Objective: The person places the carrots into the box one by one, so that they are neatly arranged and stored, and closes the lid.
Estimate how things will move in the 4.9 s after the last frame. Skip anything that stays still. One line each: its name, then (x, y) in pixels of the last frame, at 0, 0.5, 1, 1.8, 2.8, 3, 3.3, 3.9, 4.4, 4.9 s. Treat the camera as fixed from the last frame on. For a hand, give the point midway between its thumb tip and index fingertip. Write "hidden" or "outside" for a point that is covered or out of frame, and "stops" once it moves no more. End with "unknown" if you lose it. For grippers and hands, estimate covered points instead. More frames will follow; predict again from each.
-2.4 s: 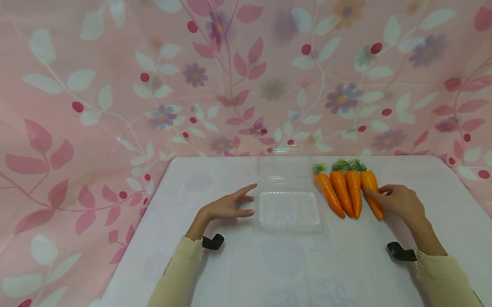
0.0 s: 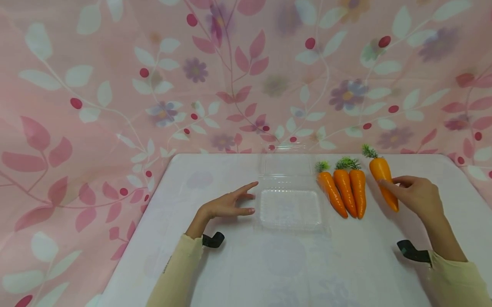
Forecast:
orange carrot with green top: (384, 180) (377, 177) (359, 177) (330, 183) (303, 193) (299, 195) (295, 197) (291, 205) (291, 211) (290, 216)
right hand: (389, 185) (382, 181) (363, 180) (333, 186) (304, 198) (300, 201) (296, 204) (291, 211) (291, 216) (290, 220)

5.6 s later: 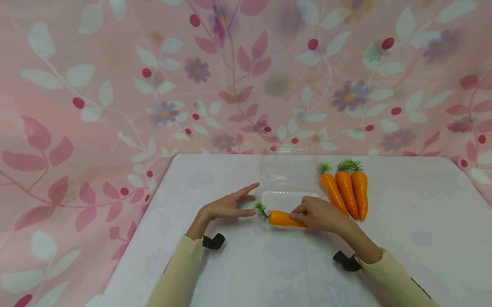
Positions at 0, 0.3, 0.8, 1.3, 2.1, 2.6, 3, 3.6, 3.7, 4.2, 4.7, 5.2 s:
right hand: (290, 220) (290, 220) (290, 215) (291, 215) (287, 220) (287, 224) (289, 221) (292, 213) (295, 212) (311, 201) (329, 191) (349, 186)

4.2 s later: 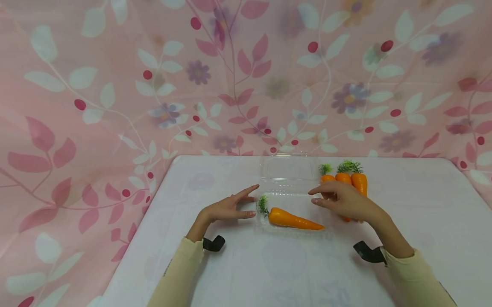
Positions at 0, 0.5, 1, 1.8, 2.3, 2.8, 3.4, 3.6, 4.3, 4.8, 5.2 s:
orange carrot with green top: (361, 192) (361, 192) (361, 192) (361, 192) (360, 194) (360, 193) (364, 193) (365, 192) (363, 182) (356, 180) (347, 178)
right hand: (311, 202) (329, 193) (348, 188) (363, 187) (365, 188) (366, 191) (367, 191) (369, 189) (366, 181) (358, 178) (348, 178)

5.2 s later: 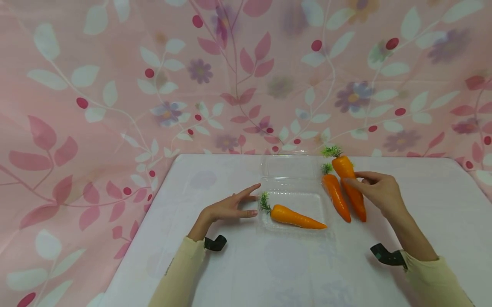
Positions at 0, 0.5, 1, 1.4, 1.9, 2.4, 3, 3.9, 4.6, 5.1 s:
orange carrot with green top: (349, 178) (335, 180) (325, 181) (317, 185) (307, 191) (301, 196) (297, 202) (295, 207) stops
right hand: (351, 178) (336, 181) (326, 182) (315, 185) (305, 193) (299, 199) (294, 205) (292, 209) stops

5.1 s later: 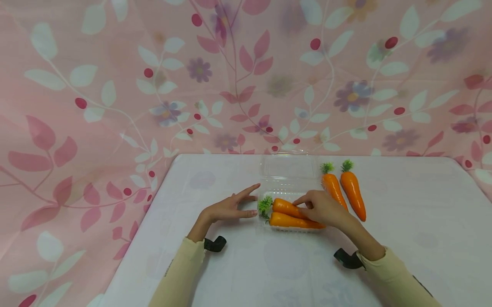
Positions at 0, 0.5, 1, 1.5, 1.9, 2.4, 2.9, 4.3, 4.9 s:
right hand: (294, 210) (298, 206) (304, 200) (313, 193) (319, 188) (327, 185) (334, 184) (354, 185) (355, 185)

